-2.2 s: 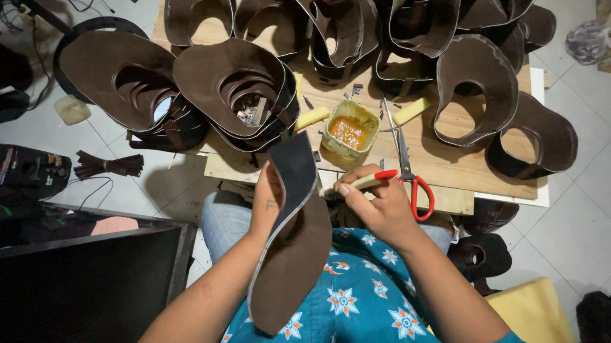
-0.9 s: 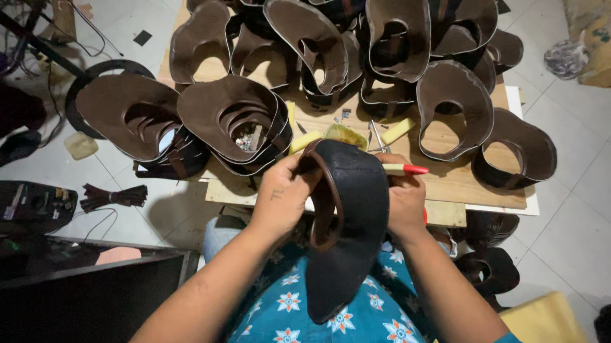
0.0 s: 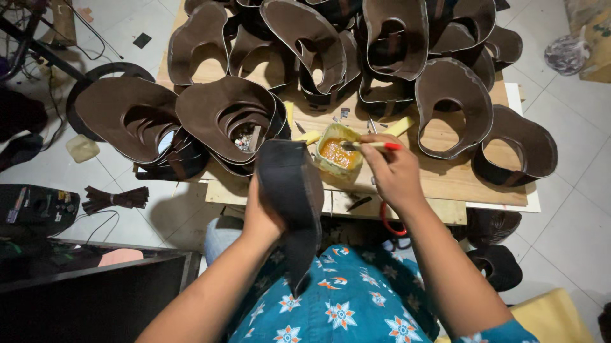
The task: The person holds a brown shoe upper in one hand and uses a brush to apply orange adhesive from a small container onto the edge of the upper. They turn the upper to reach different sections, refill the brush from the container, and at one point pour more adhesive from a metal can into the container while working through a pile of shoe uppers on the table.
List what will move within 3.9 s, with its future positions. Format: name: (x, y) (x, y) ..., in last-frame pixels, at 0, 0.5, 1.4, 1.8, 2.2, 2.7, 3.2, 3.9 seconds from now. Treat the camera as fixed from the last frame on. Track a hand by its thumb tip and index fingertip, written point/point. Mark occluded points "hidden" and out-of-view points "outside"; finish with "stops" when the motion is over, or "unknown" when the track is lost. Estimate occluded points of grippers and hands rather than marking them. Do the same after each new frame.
brown and black shoe upper: (291, 205) (306, 207) (302, 224) (301, 219) (297, 219) (288, 210) (292, 212) (298, 213)
red-tipped glue brush: (370, 146) (350, 140) (364, 163) (355, 169) (381, 154) (354, 145) (369, 145) (374, 173)
left hand: (263, 170)/(283, 159) (271, 185)/(277, 161) (311, 194)/(315, 187) (311, 194)/(310, 198) (299, 190)/(293, 195) (305, 217)/(304, 185) (303, 214)/(304, 186) (309, 213)/(313, 183)
right hand: (366, 151)/(364, 144) (338, 155)/(341, 144) (352, 170)/(352, 160) (343, 175)/(342, 165) (370, 162)/(369, 157) (345, 152)/(354, 147) (365, 147)/(370, 132) (362, 177)/(361, 170)

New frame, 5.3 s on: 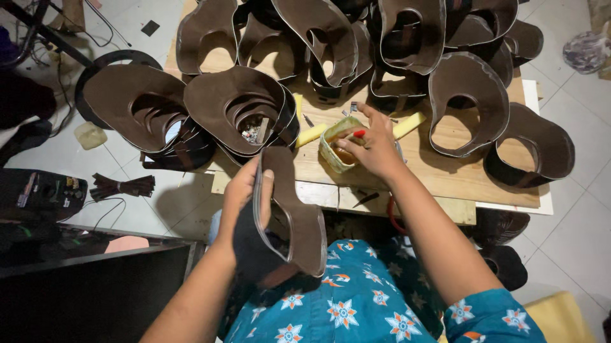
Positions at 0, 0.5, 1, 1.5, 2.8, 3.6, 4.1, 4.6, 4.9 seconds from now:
brown and black shoe upper: (284, 219) (271, 220) (287, 232) (285, 242) (277, 247) (277, 237) (275, 238) (275, 246) (272, 246)
red-tipped glue brush: (353, 136) (373, 131) (374, 168) (373, 175) (358, 136) (370, 132) (379, 167) (377, 174) (380, 176)
left hand: (270, 175)/(275, 158) (285, 192)/(283, 197) (308, 203)/(304, 214) (306, 206)/(308, 219) (283, 189)/(284, 161) (288, 198)/(304, 212) (301, 200)/(313, 203) (306, 205)/(320, 215) (305, 202)/(313, 213)
right hand: (340, 145)/(341, 135) (367, 135)/(377, 115) (363, 175)/(362, 167) (358, 183)/(359, 168) (348, 141)/(353, 129) (370, 132)/(377, 114) (369, 172)/(365, 166) (363, 178)/(365, 170) (366, 180)/(370, 172)

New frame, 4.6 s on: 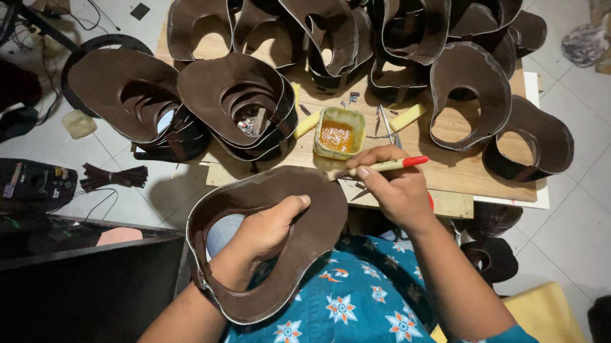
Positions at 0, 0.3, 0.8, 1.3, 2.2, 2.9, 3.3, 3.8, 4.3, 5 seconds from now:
brown and black shoe upper: (272, 240) (269, 239) (271, 233) (262, 193) (271, 224) (274, 219) (279, 228) (279, 233) (281, 230) (287, 228)
red-tipped glue brush: (377, 168) (380, 170) (395, 146) (382, 135) (348, 151) (379, 146) (376, 157) (381, 159) (392, 158) (390, 152)
small square glue container: (339, 135) (339, 135) (339, 135) (339, 145) (341, 160) (349, 150) stops
left hand: (304, 198)/(318, 208) (303, 195)/(310, 207) (285, 187)/(303, 200) (288, 174)/(309, 172) (275, 184)/(271, 154) (289, 182)/(302, 176) (303, 194)/(320, 192) (299, 195)/(316, 188) (310, 195)/(325, 203) (311, 178)/(318, 168)
right hand: (362, 172)/(364, 163) (366, 174)/(370, 166) (383, 148)/(380, 139) (394, 125)/(368, 132) (340, 160)/(347, 151) (370, 151)/(375, 139) (369, 162)/(373, 154) (371, 163)/(376, 154) (384, 158)/(392, 149) (381, 154)/(390, 142)

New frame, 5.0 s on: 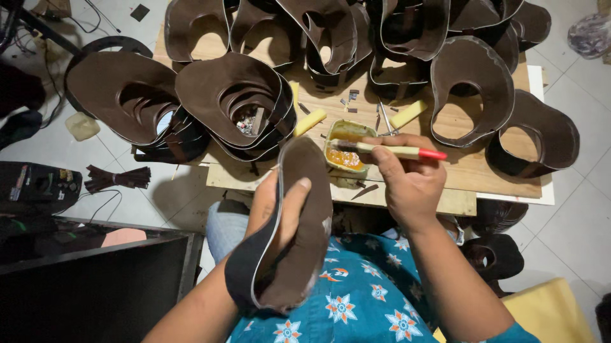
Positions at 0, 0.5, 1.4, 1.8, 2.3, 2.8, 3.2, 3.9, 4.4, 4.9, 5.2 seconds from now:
brown and black shoe upper: (286, 229) (285, 224) (285, 221) (284, 220) (290, 212) (295, 210) (295, 211) (296, 212) (288, 205) (281, 198) (289, 199)
red-tipped glue brush: (390, 151) (379, 173) (359, 138) (370, 142) (387, 140) (373, 169) (371, 173) (366, 158) (370, 180) (366, 198) (409, 162)
small square glue container: (350, 148) (350, 148) (348, 145) (350, 147) (354, 133) stops
left hand: (309, 178)/(317, 168) (302, 178)/(320, 180) (303, 209)/(304, 201) (296, 200)/(300, 189) (305, 200)/(311, 194) (312, 204)/(318, 185) (312, 200)/(317, 186) (313, 212)/(324, 201) (309, 196)/(314, 187) (306, 190)/(304, 181) (294, 186)/(291, 177)
right hand: (380, 152)/(389, 140) (367, 172)/(375, 165) (351, 142)/(357, 132) (364, 148)/(372, 131) (380, 145)/(384, 131) (362, 169)/(362, 162) (358, 175)/(362, 168) (353, 163)/(353, 152) (355, 181)/(359, 179) (353, 203)/(354, 195) (404, 159)/(397, 157)

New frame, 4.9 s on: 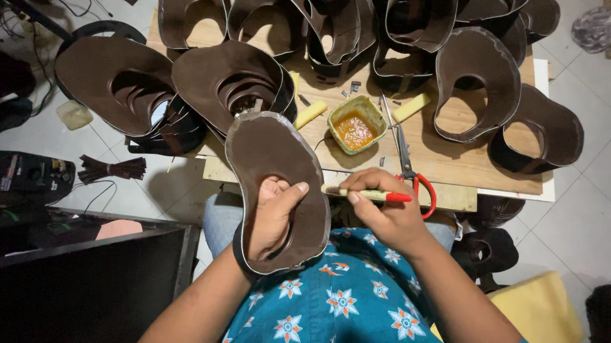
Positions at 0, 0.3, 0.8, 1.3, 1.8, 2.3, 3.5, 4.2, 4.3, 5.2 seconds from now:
brown and black shoe upper: (280, 192) (288, 193) (261, 177) (294, 151) (298, 172) (304, 175) outside hidden hidden outside
red-tipped glue brush: (368, 194) (411, 157) (397, 144) stops
left hand: (305, 184)/(304, 175) (294, 180)/(290, 171) (278, 159)/(281, 176) (309, 153)/(312, 160) (321, 146)/(336, 148) (333, 171)/(338, 163) (299, 180)/(293, 175) (291, 168)/(281, 168) (286, 166)/(274, 167) (292, 168)/(283, 173)
right hand: (354, 198)/(355, 191) (405, 154)/(399, 152) (388, 166)/(377, 157) (349, 211)/(357, 156) (392, 207)/(367, 166) (385, 209)/(359, 180) outside (537, 222)/(513, 225) (522, 248)/(505, 252) (422, 267)/(424, 271)

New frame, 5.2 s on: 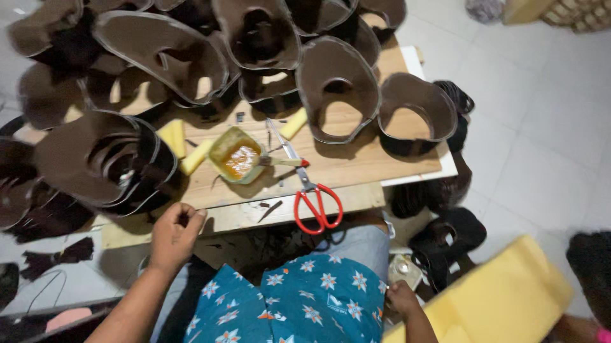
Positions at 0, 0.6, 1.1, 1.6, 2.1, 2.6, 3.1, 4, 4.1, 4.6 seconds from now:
metal adhesive can: (405, 273) (468, 292) (421, 298) (406, 317) (380, 302) (331, 274) (266, 192) (284, 123) (283, 122) (292, 148)
small round metal cap: (404, 269) (493, 266) (455, 261) (409, 256) (349, 249) (297, 214) (151, 120) (210, 152) (212, 151) (212, 117)
left hand: (204, 210)/(197, 218) (355, 332)/(377, 291) outside/(419, 308) outside/(402, 305) (334, 285)/(350, 258) (275, 247)/(267, 207) (131, 136)/(143, 136) (189, 171)/(188, 161) (192, 168)/(192, 159) (184, 132)/(187, 124)
right hand: (375, 271)/(381, 273) (446, 316)/(478, 325) (428, 342)/(451, 335) (471, 322)/(495, 296) (367, 333)/(449, 301) (357, 315)/(455, 271) (311, 259)/(355, 165) (324, 172)/(273, 90) (325, 173)/(279, 85) (330, 169)/(326, 56)

